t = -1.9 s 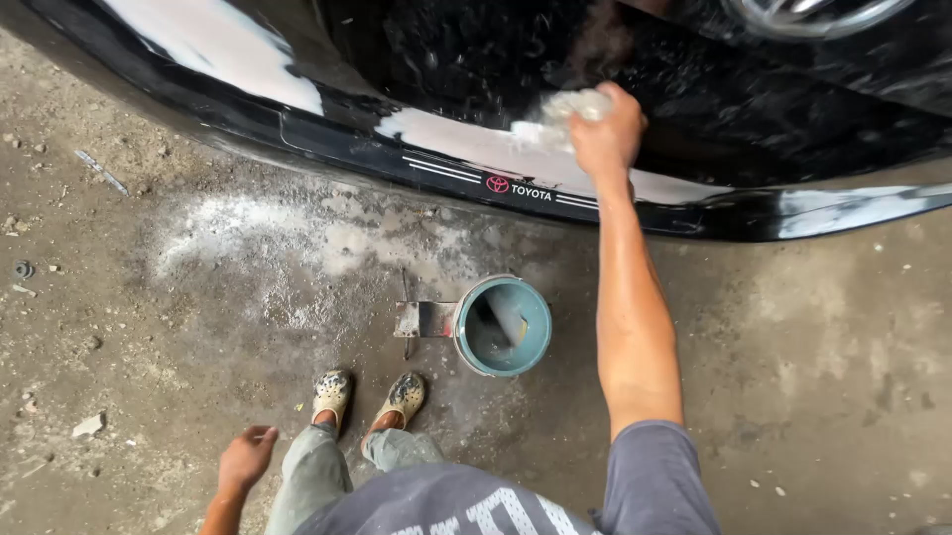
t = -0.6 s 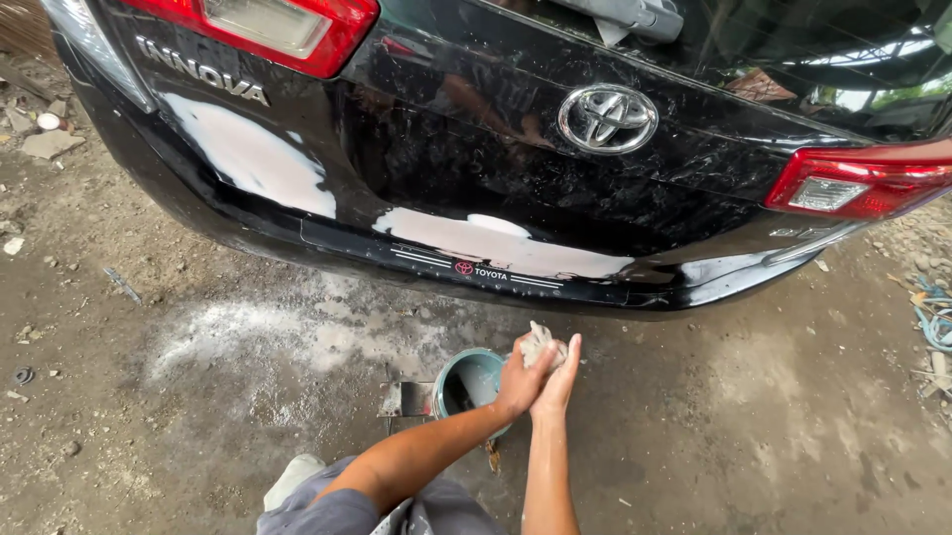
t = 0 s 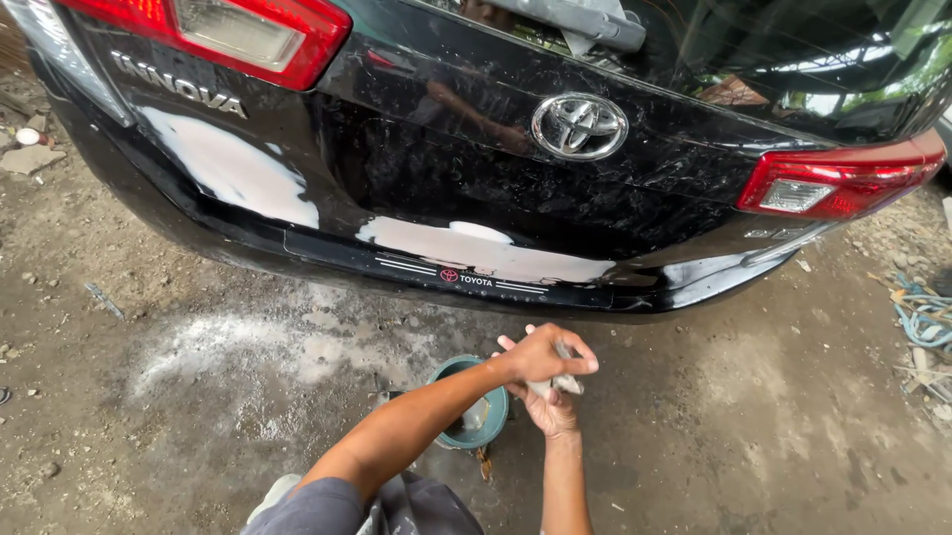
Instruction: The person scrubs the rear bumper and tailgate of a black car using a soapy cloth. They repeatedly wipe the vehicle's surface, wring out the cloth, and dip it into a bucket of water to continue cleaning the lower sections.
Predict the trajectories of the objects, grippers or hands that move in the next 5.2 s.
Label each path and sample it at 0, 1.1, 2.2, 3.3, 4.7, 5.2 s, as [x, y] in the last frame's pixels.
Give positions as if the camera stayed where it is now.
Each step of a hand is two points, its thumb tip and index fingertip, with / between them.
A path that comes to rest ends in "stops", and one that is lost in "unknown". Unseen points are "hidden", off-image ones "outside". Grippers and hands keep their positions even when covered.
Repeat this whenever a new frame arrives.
off-white wet cloth: [556, 382] [499, 356] outside outside outside outside
left hand: [593, 362]/[592, 354] [514, 355]/[481, 329] outside [20, 428]/[17, 389] outside outside
right hand: [557, 397]/[533, 330] [478, 373]/[496, 341] [100, 324]/[106, 311] outside outside outside

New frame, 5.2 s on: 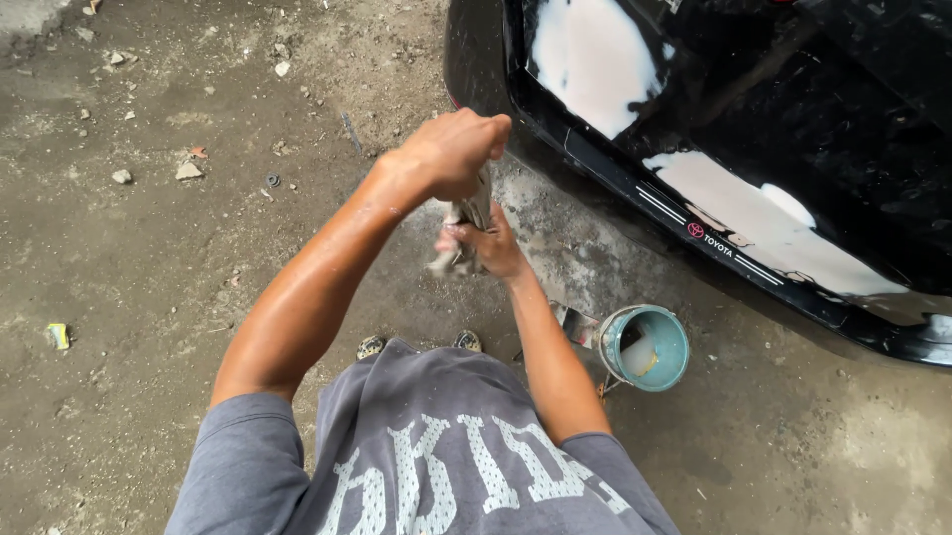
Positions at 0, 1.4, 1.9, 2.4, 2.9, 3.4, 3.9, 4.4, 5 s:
off-white wet cloth: [466, 223] [482, 297] [421, 163] [457, 79] [442, 115] [458, 123] [497, 166] [485, 208] [452, 123]
left hand: [463, 178]/[489, 151] [458, 249]/[467, 233] [413, 141]/[399, 135] [450, 97]/[433, 83] [435, 145]/[440, 87] [452, 89]/[457, 148] [467, 168]/[480, 148] [456, 159]/[460, 143] [440, 125]/[431, 122]
right hand: [449, 234]/[456, 216] [468, 221]/[458, 292] [401, 183]/[411, 168] [454, 81]/[454, 59] [447, 146]/[434, 98] [481, 126]/[459, 89] [498, 133]/[482, 147] [489, 156]/[459, 184] [475, 129]/[465, 105]

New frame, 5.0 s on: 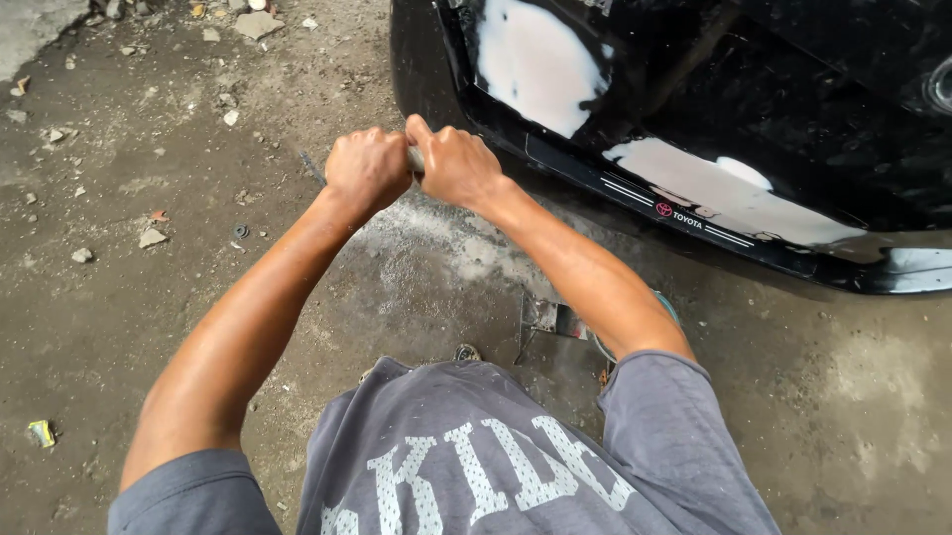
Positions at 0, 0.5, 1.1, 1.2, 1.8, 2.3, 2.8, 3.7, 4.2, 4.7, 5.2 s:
off-white wet cloth: [414, 158] [404, 169] [386, 182] [396, 171] [415, 198] [344, 118] [325, 117] [289, 149] [222, 327] [426, 168] [596, 113]
left hand: [403, 161]/[393, 159] [419, 181]/[410, 188] [395, 205]/[395, 175] [394, 196]/[384, 152] [392, 173]/[392, 147] [317, 89]/[290, 73] [308, 133]/[299, 140] [326, 167]/[307, 183] [235, 311]/[244, 327] [422, 185]/[416, 210] [462, 116]/[444, 130]
right hand: [437, 159]/[423, 138] [413, 147]/[398, 135] [401, 201]/[374, 176] [411, 197]/[400, 164] [406, 164]/[389, 190] [301, 95]/[300, 108] [339, 110]/[317, 89] [273, 114]/[287, 104] [377, 265]/[376, 230] [430, 212]/[434, 198] [630, 135]/[633, 123]

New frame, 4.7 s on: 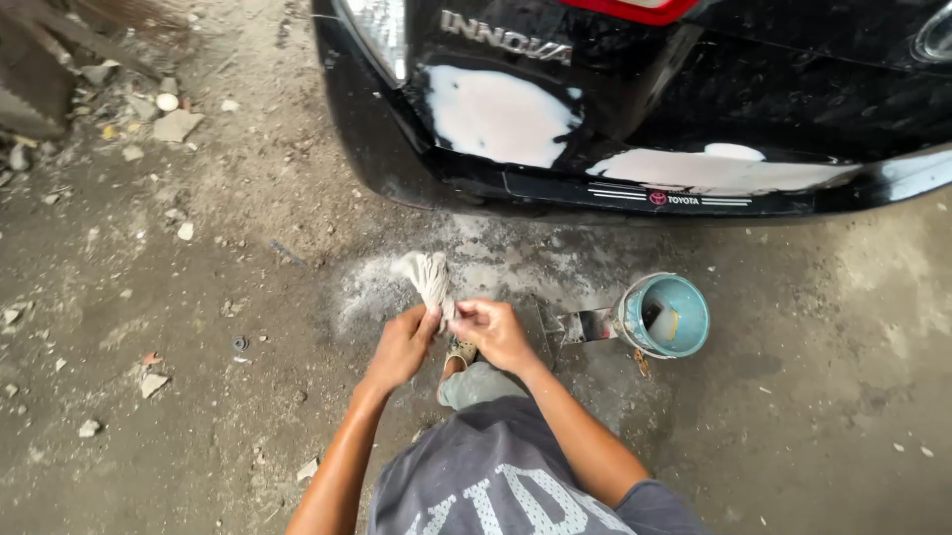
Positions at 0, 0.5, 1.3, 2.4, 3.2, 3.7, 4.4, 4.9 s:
off-white wet cloth: [431, 285] [580, 162] [504, 21] [408, 147] [418, 27] [463, 139] [467, 79] [503, 113]
left hand: [436, 311]/[435, 331] [447, 215]/[432, 231] [296, 189]/[287, 199] [371, 163]/[376, 143] [321, 209]/[327, 218] [300, 218]/[308, 227] [278, 212]/[284, 221] [260, 212]/[266, 224]
right hand: [451, 330]/[448, 310] [623, 176]/[622, 162] outside/[496, 5] [416, 127]/[418, 126] [388, 31]/outside [434, 145]/[437, 125] [471, 59]/[494, 62] [548, 96]/[557, 90]

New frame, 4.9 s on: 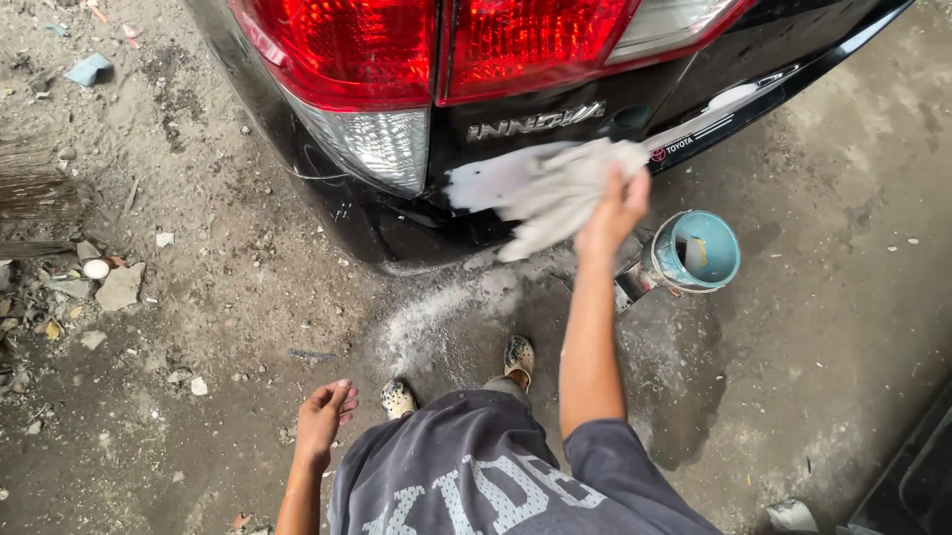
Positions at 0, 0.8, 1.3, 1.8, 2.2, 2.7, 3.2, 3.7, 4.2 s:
off-white wet cloth: [568, 193] [438, 267] [450, 149] [460, 212] [561, 210] [559, 265] [497, 226] [528, 217] [630, 179]
left hand: [345, 381]/[351, 384] [385, 323]/[406, 314] [505, 183]/[473, 158] [492, 186]/[468, 180] [556, 204]/[562, 209] [586, 270]/[566, 273] [502, 250]/[499, 219] [540, 247]/[539, 209] [630, 210]/[645, 188]
right hand: [615, 163]/[619, 151] [448, 283]/[443, 260] [611, 242]/[606, 225] [606, 284]/[597, 272] [610, 272]/[602, 259] [576, 255]/[557, 259] [544, 249]/[530, 246] [602, 310]/[595, 309] [637, 293]/[626, 293]

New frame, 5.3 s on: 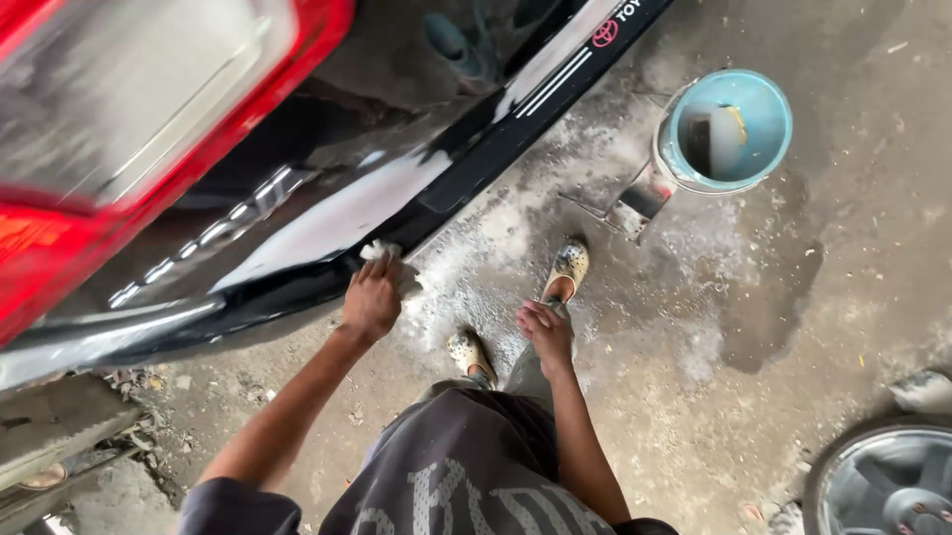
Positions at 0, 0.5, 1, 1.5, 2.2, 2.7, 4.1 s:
off-white wet cloth: [384, 259] [469, 106] [520, 109] [347, 269] [439, 132] [430, 238] [469, 144]
left hand: [390, 293]/[394, 252] [438, 184]/[463, 125] [487, 162]/[503, 142] [359, 303]/[376, 282] [312, 453]/[308, 440] [353, 438]/[347, 419] [378, 444]/[371, 430]
right hand: [527, 311]/[526, 304] [556, 305]/[554, 297] [608, 305]/[607, 295] [542, 323]/[539, 307] [403, 172]/[424, 134] [443, 227]/[438, 208] [454, 155]/[496, 133]

